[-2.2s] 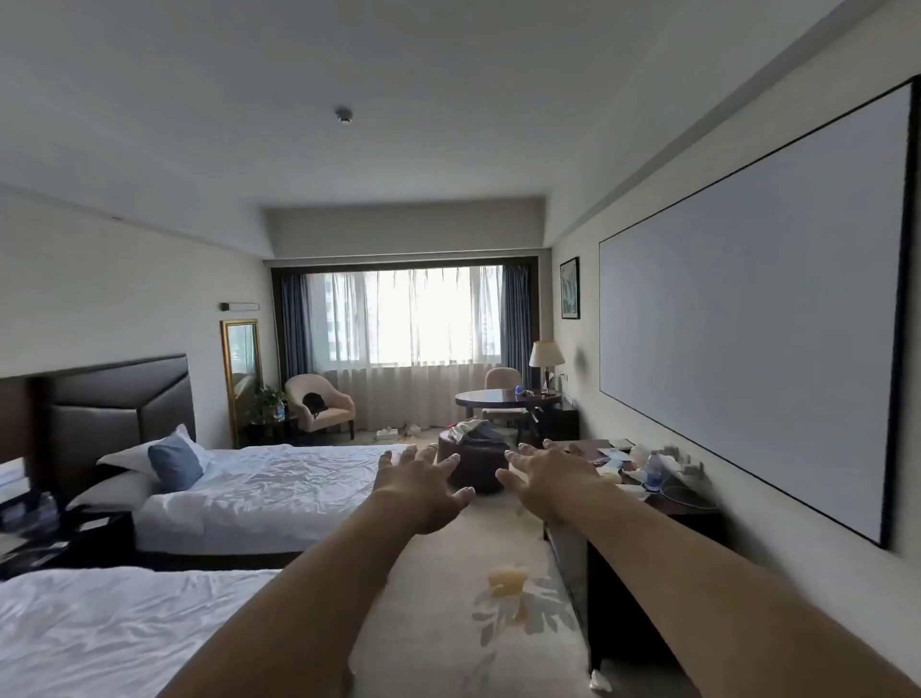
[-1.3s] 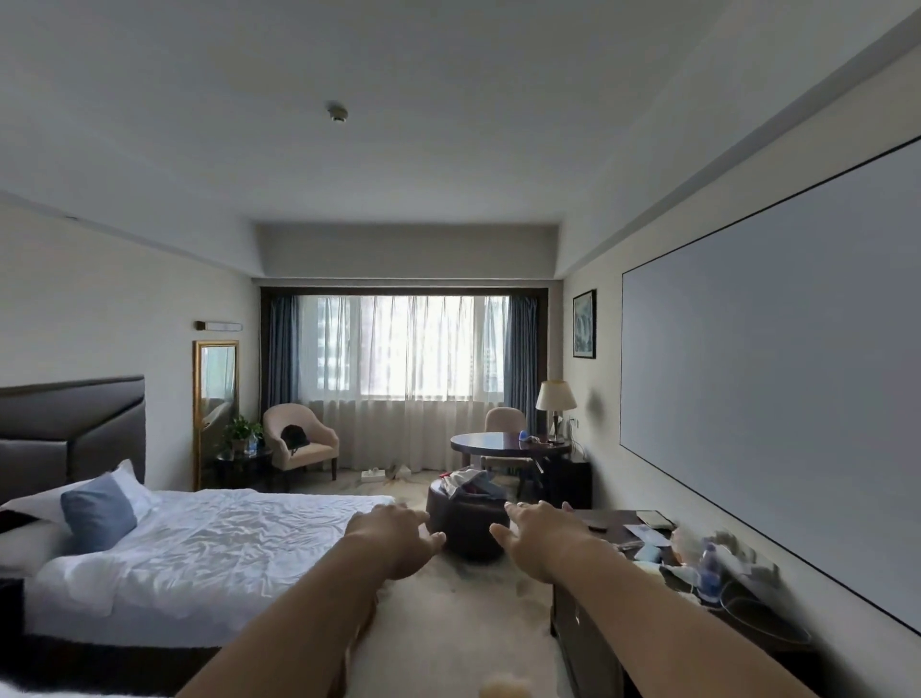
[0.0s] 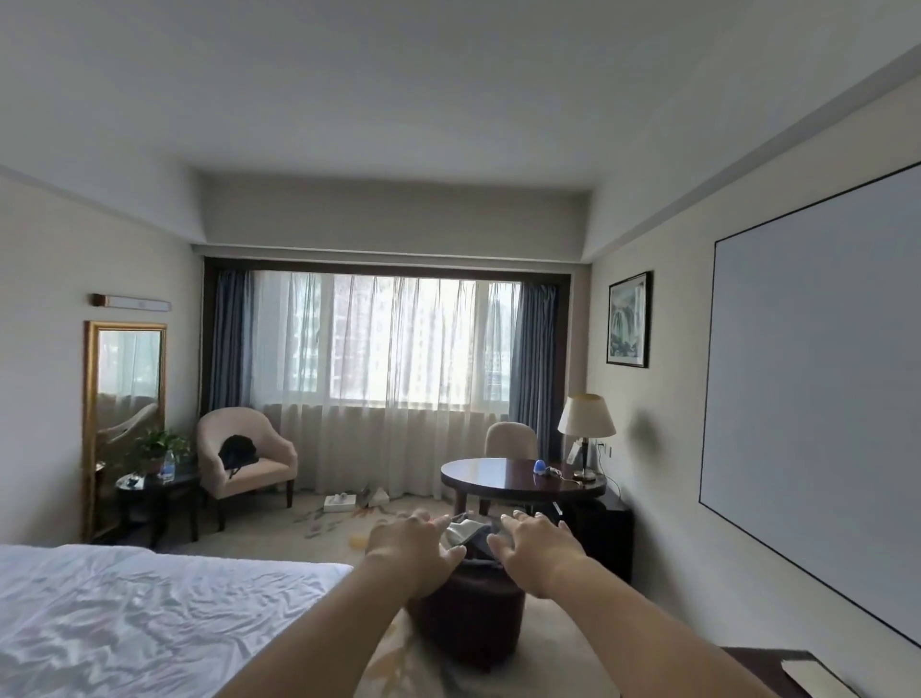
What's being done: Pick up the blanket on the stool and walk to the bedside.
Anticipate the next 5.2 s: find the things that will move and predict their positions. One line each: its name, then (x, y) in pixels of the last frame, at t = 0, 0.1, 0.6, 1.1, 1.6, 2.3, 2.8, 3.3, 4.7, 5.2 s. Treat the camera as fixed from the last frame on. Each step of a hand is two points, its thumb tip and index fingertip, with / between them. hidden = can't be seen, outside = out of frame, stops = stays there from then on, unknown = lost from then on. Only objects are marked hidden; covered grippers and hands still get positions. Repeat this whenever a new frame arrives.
blue-grey blanket with red stripe: (472, 537) (472, 537) (472, 537) (472, 537) (472, 537) (472, 537) (472, 537) (466, 535) (444, 480) (368, 457)
blue-grey blanket with red stripe: hidden hidden hidden hidden hidden hidden hidden (492, 531) (467, 481) (421, 468)
left hand: (465, 543)/(449, 514) (466, 517)/(451, 492) (464, 428)/(455, 415) (478, 423)/(473, 416) (471, 425)/(466, 421) (469, 451)/(466, 451) (473, 497)/(472, 497) (467, 529)/(472, 527) (410, 457)/(404, 454) (346, 410)/(336, 409)
right hand: (490, 532)/(504, 511) (486, 508)/(499, 495) (478, 426)/(486, 425) (483, 419)/(489, 417) (476, 419)/(480, 420) (470, 452)/(472, 452) (475, 498)/(475, 499) (478, 528)/(479, 530) (415, 449)/(409, 445) (347, 410)/(345, 399)

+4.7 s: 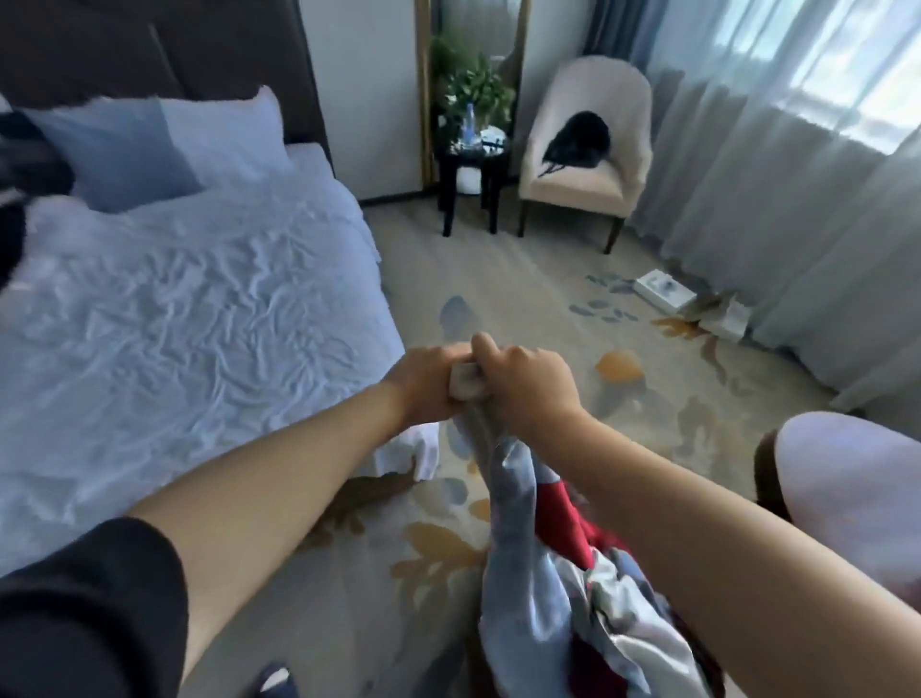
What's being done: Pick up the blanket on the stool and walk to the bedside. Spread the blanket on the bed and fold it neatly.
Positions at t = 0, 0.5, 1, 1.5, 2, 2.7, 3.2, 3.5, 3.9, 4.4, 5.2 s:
blue-grey blanket with red stripe: (530, 547) (122, 336) outside (54, 389) (147, 425) (152, 440) (203, 423) (264, 403) (260, 408) (179, 430) (169, 454)
blue-grey blanket with red stripe: (626, 633) outside (352, 593) (417, 598) stops
left hand: (461, 387)/(471, 362) outside outside outside (43, 464)/(57, 456) (96, 413)/(108, 386) (86, 389)/(91, 384) (117, 414)/(141, 385) (129, 428)/(146, 384) outside (56, 428)/(51, 419)
right hand: (496, 380)/(488, 346) outside outside outside (92, 449)/(61, 435) (114, 420)/(108, 392) (223, 368)/(234, 364) (306, 367)/(319, 366) (139, 419)/(132, 387) (83, 458)/(50, 440) (69, 436)/(79, 411)

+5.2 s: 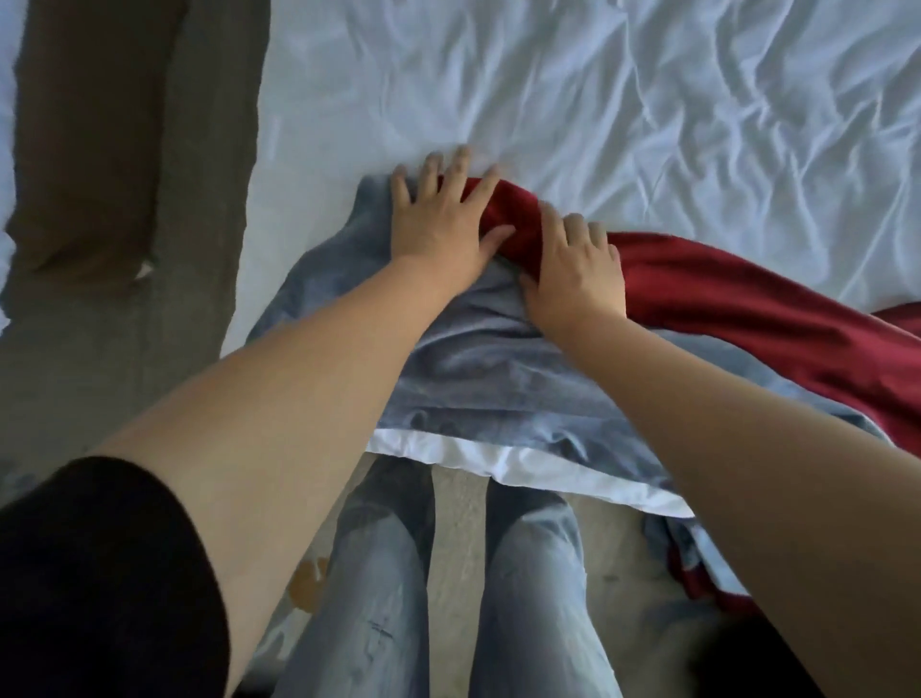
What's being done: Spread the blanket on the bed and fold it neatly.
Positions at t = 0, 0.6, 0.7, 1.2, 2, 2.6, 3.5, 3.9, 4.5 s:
blue-grey blanket with red stripe: (619, 338) (519, 208) (509, 232) (512, 208) (476, 303) (393, 321) (417, 282) (349, 271) (278, 167)
left hand: (503, 225)/(484, 170) outside (390, 98)/(334, 19) (398, 187)/(360, 132) (277, 298)/(258, 254) (270, 231)/(228, 198) (304, 195)/(283, 164) (287, 196)/(278, 160) (210, 177)/(218, 129)
right hand: (527, 270)/(553, 201) (492, 23)/outside (442, 139)/(402, 54) (408, 235)/(416, 182) (354, 408)/(327, 405) (298, 343)/(289, 350) (312, 191)/(301, 147) (298, 177)/(286, 124) outside

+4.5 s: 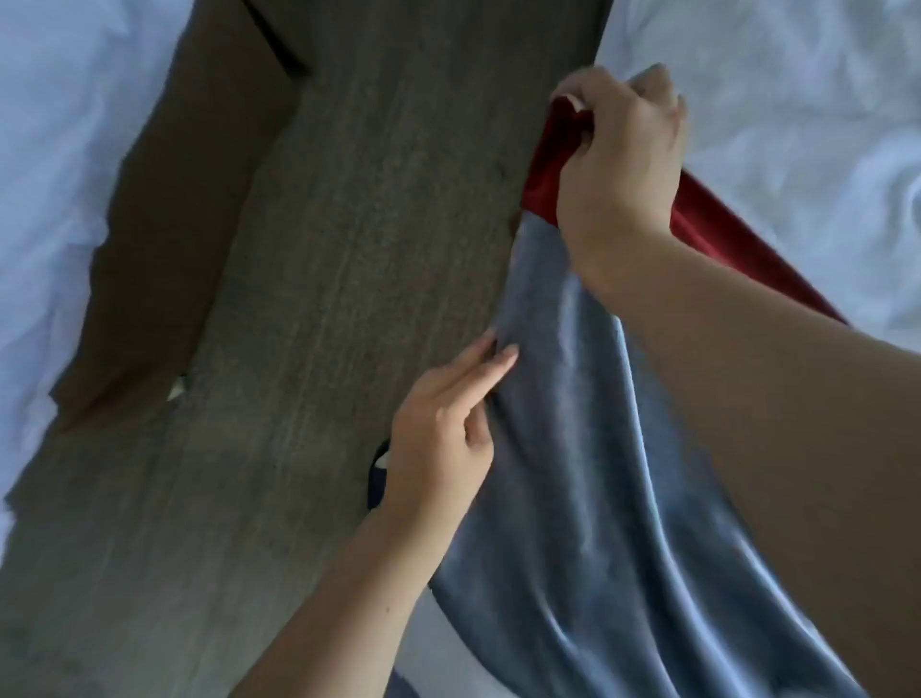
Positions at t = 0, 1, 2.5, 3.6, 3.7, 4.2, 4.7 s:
blue-grey blanket with red stripe: (633, 432) (796, 510) outside outside outside outside outside
left hand: (462, 394)/(503, 344) (711, 408)/(711, 327) (872, 515)/(871, 429) (627, 644)/(717, 602) (638, 636)/(713, 592) (561, 674)/(635, 628) (742, 692)/(848, 652)
right hand: (606, 127)/(569, 87) (713, 387)/(752, 325) outside (771, 664)/(736, 635) (725, 692)/(708, 667) outside/(666, 670) outside/(860, 660)

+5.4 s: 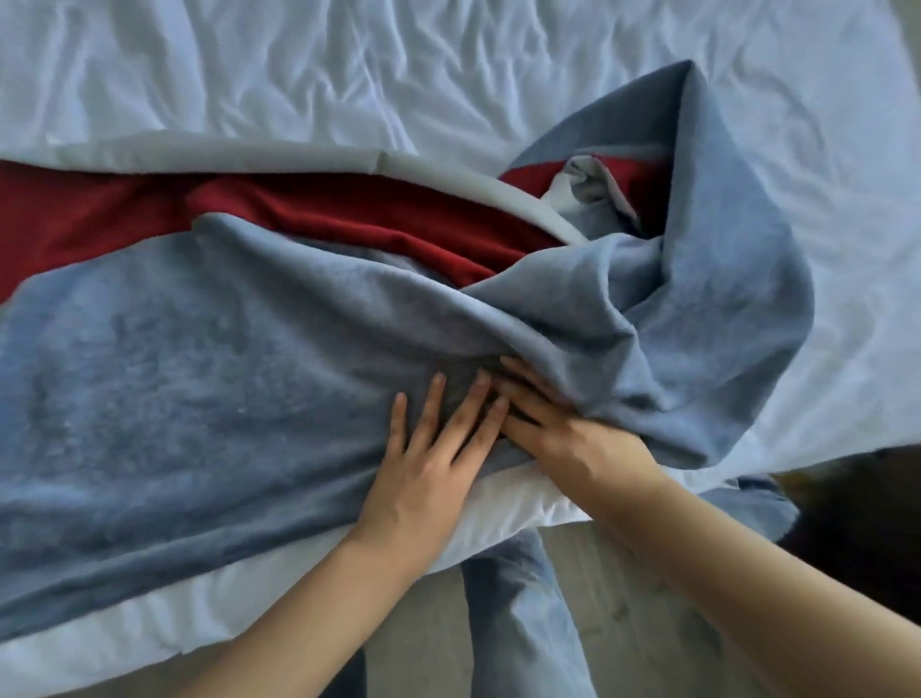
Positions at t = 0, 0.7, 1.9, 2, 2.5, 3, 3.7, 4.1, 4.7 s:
blue-grey blanket with red stripe: (403, 345) (483, 343) (489, 331) (513, 322) (623, 216) (635, 199) (615, 235) (660, 189) (710, 191)
left hand: (453, 465)/(490, 397) (587, 200)/(581, 127) (569, 225)/(569, 192) (580, 196)/(570, 192) (650, 40)/(639, 20) (839, 85)/(850, 12) (764, 162)/(756, 172) (821, 114)/(799, 120) (788, 104)/(794, 71)
right hand: (528, 414)/(502, 385) (642, 201)/(608, 140) (571, 227)/(575, 181) (621, 190)/(603, 170) outside (882, 80)/(907, 6) (677, 111)/(657, 97) (862, 16)/(837, 38) (906, 48)/outside

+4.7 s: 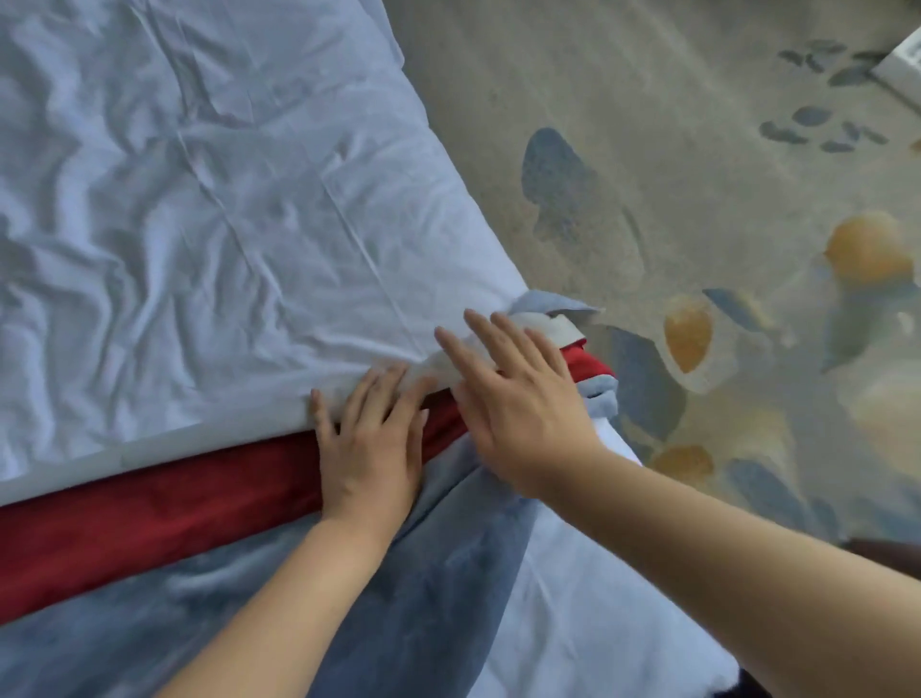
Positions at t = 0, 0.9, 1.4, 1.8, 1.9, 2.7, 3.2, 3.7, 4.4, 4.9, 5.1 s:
blue-grey blanket with red stripe: (302, 554) (314, 529) (286, 526) (233, 526) (228, 529) (352, 580) (411, 564) (441, 543) (470, 513) (475, 500) (454, 511)
left hand: (415, 409)/(418, 377) (524, 565)/(540, 500) (474, 523)/(493, 443) (466, 508)/(405, 391) (472, 505)/(410, 395) (510, 658)/(592, 557) (573, 467)/(579, 425) (580, 389)/(567, 331) (560, 332)/(555, 331) (517, 313)/(535, 289) (577, 420)/(572, 380)
right hand: (459, 383)/(444, 330) (517, 532)/(551, 457) (515, 475)/(523, 406) (471, 424)/(447, 367) (479, 415)/(460, 379) (597, 455)/(627, 418) (694, 454)/(676, 472) (635, 531)/(689, 483) (626, 475)/(606, 462) (654, 520)/(655, 449) (593, 491)/(605, 430)

